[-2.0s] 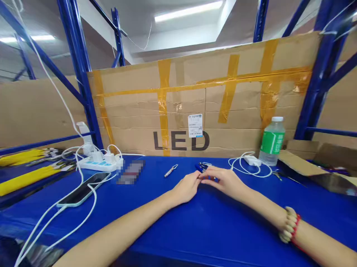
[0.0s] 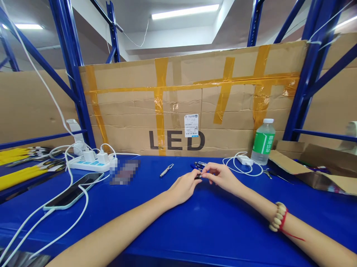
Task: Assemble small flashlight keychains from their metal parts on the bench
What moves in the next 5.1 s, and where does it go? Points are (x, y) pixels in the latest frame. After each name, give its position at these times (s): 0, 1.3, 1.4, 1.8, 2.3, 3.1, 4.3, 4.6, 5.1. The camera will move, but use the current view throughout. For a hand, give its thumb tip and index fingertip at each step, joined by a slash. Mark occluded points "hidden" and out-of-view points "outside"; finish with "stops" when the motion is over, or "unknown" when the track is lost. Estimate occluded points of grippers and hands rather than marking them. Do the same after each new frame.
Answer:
small metal flashlight end cap: (201, 175) (203, 179) (204, 180) (203, 182) hidden hidden (200, 177) (201, 178) (199, 191)
left hand: (201, 180)/(204, 179) (201, 181)/(206, 182) (202, 182)/(205, 183) (201, 185)/(205, 187) (200, 183)/(205, 185) (198, 178)/(203, 181) (199, 178)/(201, 181) (200, 179)/(202, 183) (198, 176)/(200, 179)
right hand: (201, 174)/(203, 177) (202, 178)/(205, 179) (203, 179)/(206, 180) (203, 182)/(206, 188) (201, 180)/(209, 190) (200, 176)/(207, 186) (203, 177)/(200, 176) (202, 179)/(201, 179) (200, 180)/(200, 181)

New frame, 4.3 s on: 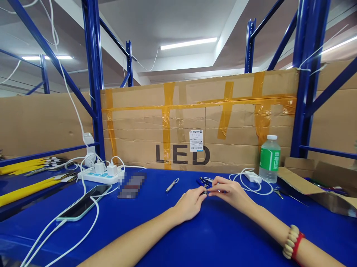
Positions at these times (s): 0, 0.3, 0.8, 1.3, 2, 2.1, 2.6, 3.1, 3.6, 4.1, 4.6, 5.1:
small metal flashlight end cap: (207, 193) (208, 194) (206, 209) hidden hidden hidden hidden hidden hidden hidden hidden hidden
right hand: (209, 193)/(207, 192) (209, 195)/(208, 195) (207, 197)/(206, 197) (203, 214)/(201, 212) (203, 206)/(201, 208) (204, 206)/(202, 209) (205, 208)/(201, 208) (204, 207)/(200, 207) (204, 207)/(200, 207) (205, 204)/(205, 205) (209, 198)/(205, 197) (208, 200)/(204, 198)

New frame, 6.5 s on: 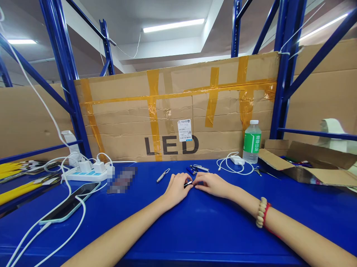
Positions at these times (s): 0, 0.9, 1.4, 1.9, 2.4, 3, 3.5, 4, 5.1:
black keychain flashlight body: (188, 183) (188, 179) (188, 177) (189, 177) stops
left hand: (192, 185)/(192, 183) (191, 179)/(193, 180) (190, 178)/(192, 178) (192, 178)/(193, 179) (191, 178)/(196, 180) (193, 179)/(196, 181) (193, 178)/(195, 183) (195, 180)/(198, 182) (192, 178)/(197, 180)
right hand: (197, 186)/(193, 187) (198, 179)/(196, 178) (194, 176)/(194, 176) (195, 174)/(194, 174) (194, 176)/(195, 176) (194, 177)/(196, 177) (195, 175)/(196, 176) (195, 179)/(197, 180) (196, 178)/(194, 176)

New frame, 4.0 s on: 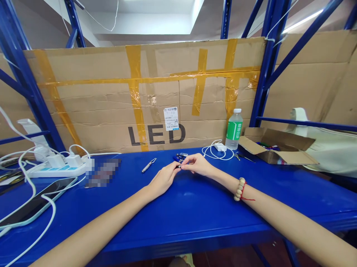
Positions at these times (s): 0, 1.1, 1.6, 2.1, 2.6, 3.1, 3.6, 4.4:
small metal flashlight end cap: (180, 166) (179, 165) (180, 171) (181, 172) (180, 170) (180, 168) (179, 169) (182, 173)
right hand: (180, 167)/(182, 168) (180, 166)/(179, 164) (180, 170)/(182, 172) (179, 172)/(184, 174) (179, 170)/(185, 172) (178, 168)/(183, 171) (179, 169)/(183, 171) (181, 174)/(187, 174)

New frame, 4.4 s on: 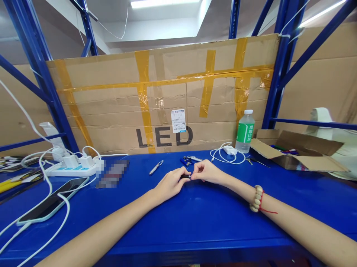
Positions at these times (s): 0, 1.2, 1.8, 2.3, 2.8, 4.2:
black keychain flashlight body: (186, 177) (187, 172) (188, 173) (189, 177) (186, 176) (184, 167)
small metal flashlight end cap: (190, 177) (191, 171) (191, 173) (192, 178) hidden (186, 166)
left hand: (188, 177)/(189, 179) (188, 174)/(193, 171) (189, 175)/(194, 174) (189, 178)/(194, 180) (188, 177)/(193, 179) (183, 168)/(189, 168)
right hand: (189, 178)/(195, 178) (189, 171)/(195, 173) (190, 174)/(195, 175) (190, 179)/(194, 183) (188, 175)/(196, 185) (187, 167)/(187, 164)

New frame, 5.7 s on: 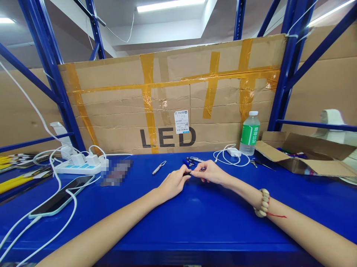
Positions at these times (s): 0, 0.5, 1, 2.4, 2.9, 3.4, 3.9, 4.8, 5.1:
left hand: (189, 175)/(190, 177) (190, 175)/(196, 175) (187, 172)/(193, 170) (187, 171)/(192, 171) (187, 172)/(193, 172) (189, 176)/(191, 177) stops
right hand: (189, 173)/(194, 177) (189, 178)/(196, 181) (188, 172)/(192, 173) (190, 169)/(190, 167) (190, 169)/(191, 169) (189, 175)/(193, 175) (188, 173)/(195, 178) stops

